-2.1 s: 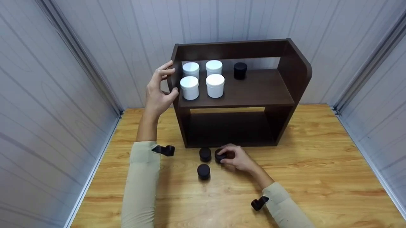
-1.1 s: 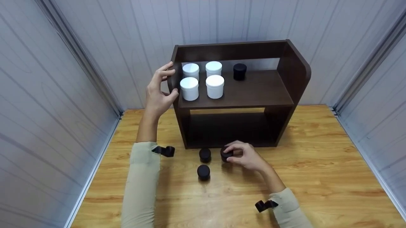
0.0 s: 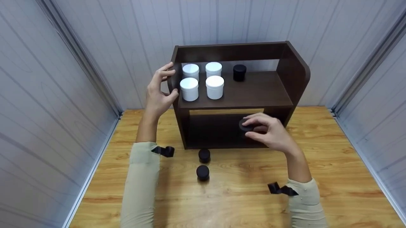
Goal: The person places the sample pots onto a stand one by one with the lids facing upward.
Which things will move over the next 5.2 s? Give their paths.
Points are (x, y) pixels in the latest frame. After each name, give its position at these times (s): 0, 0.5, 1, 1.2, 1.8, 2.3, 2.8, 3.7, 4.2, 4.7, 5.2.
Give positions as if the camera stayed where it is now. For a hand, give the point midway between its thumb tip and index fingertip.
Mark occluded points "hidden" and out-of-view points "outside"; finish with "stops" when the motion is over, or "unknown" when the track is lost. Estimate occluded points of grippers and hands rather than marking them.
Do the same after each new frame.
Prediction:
small black lidded pot: (246, 127) (250, 105) (246, 93) (244, 88) stops
right hand: (243, 129) (247, 106) (244, 90) (241, 88) (240, 86) (239, 86) (240, 86) (248, 90) (250, 101) (239, 120) (227, 140)

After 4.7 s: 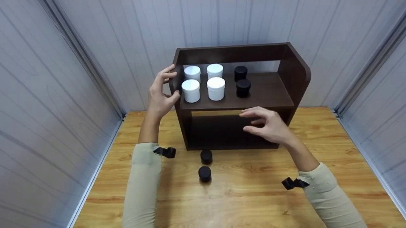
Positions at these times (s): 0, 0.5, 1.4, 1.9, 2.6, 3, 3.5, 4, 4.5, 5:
small black lidded pot: (205, 174) (205, 174) (205, 174) (205, 174) (204, 174) (204, 175) (206, 174) (213, 170) (223, 159) (236, 145)
right hand: (240, 121) (228, 141) (214, 167) (209, 174) (204, 176) (204, 176) (206, 176) (212, 171) (221, 160) (234, 146)

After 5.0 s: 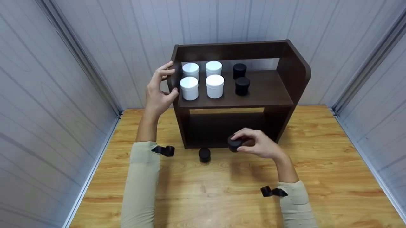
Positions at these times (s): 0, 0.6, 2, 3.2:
small black lidded pot: (235, 143) (254, 122) (273, 71) (263, 71)
right hand: (232, 144) (253, 124) (269, 68) (259, 70)

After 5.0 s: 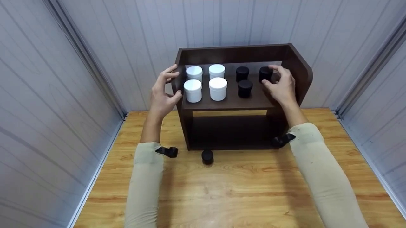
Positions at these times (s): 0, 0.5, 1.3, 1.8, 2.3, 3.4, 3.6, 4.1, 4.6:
right hand: (264, 72) (265, 76) (270, 86) (271, 97) (266, 110) (238, 130) (231, 134) (218, 143) (210, 150)

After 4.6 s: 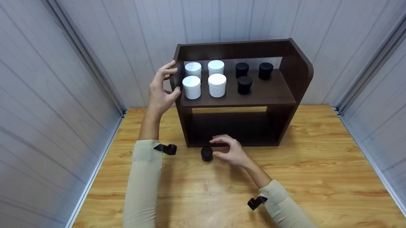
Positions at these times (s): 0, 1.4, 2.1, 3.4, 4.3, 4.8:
small black lidded pot: (207, 154) (207, 153) (208, 153) (225, 140) (250, 121) (264, 106)
right hand: (210, 147) (204, 155) (204, 154) (221, 142) (247, 123) (262, 107)

